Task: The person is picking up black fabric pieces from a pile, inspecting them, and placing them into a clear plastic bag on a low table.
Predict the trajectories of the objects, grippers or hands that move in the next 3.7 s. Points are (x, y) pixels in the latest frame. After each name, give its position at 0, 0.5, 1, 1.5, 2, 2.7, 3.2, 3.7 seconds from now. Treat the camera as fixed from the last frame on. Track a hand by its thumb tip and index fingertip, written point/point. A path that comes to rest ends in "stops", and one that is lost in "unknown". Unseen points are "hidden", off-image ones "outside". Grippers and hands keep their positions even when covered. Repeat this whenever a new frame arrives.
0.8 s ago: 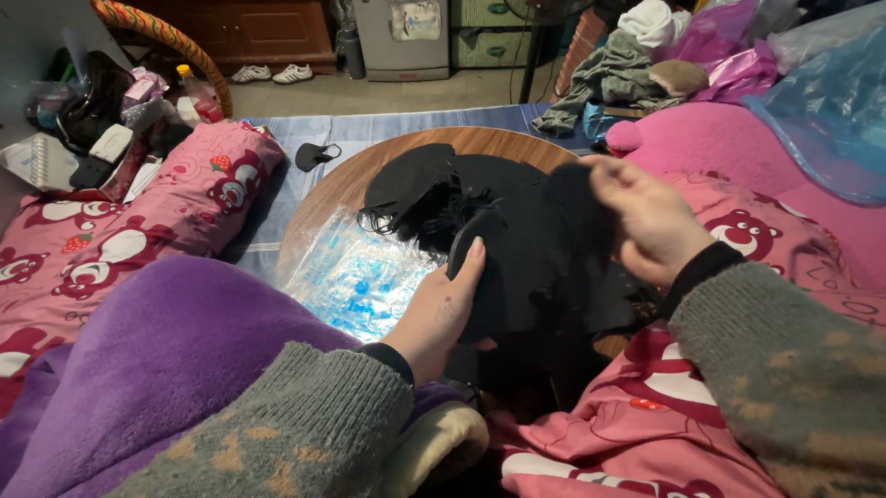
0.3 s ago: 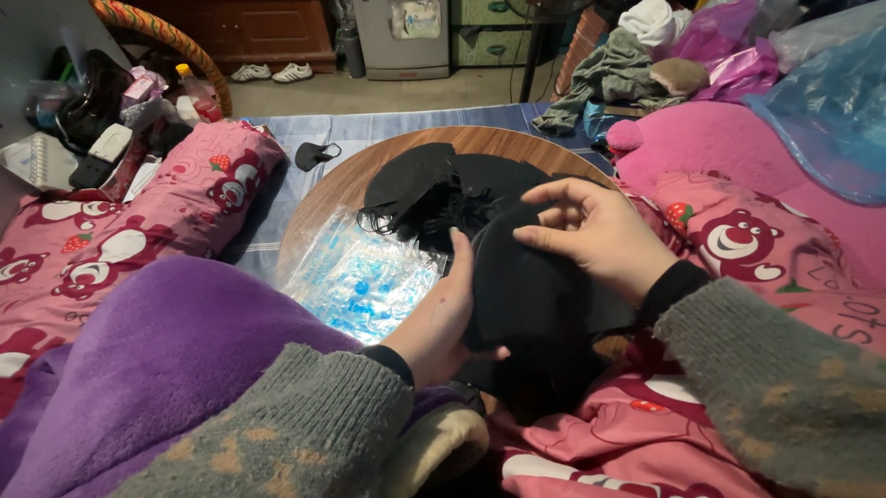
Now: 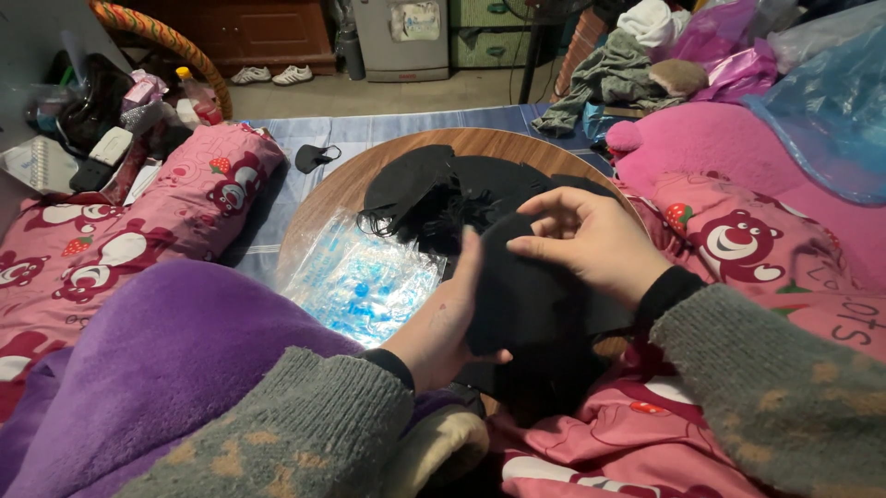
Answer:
stack of black fabric masks: (521, 284) (501, 276) (498, 273) (504, 276) (454, 261) (524, 252) (537, 248) (539, 252)
left hand: (473, 219)/(520, 268) (494, 245)/(499, 266) (493, 239)/(500, 261) (510, 254)/(508, 283) (469, 230)/(473, 261) (466, 222)/(468, 257) (421, 346)/(386, 355) (425, 324)/(408, 343)
right hand: (509, 252)/(518, 210) (514, 245)/(522, 208) (538, 206)/(542, 195) (515, 244)/(498, 224) (547, 262)/(534, 236) (524, 214)/(521, 227) (543, 208)/(544, 226) (535, 216)/(534, 228)

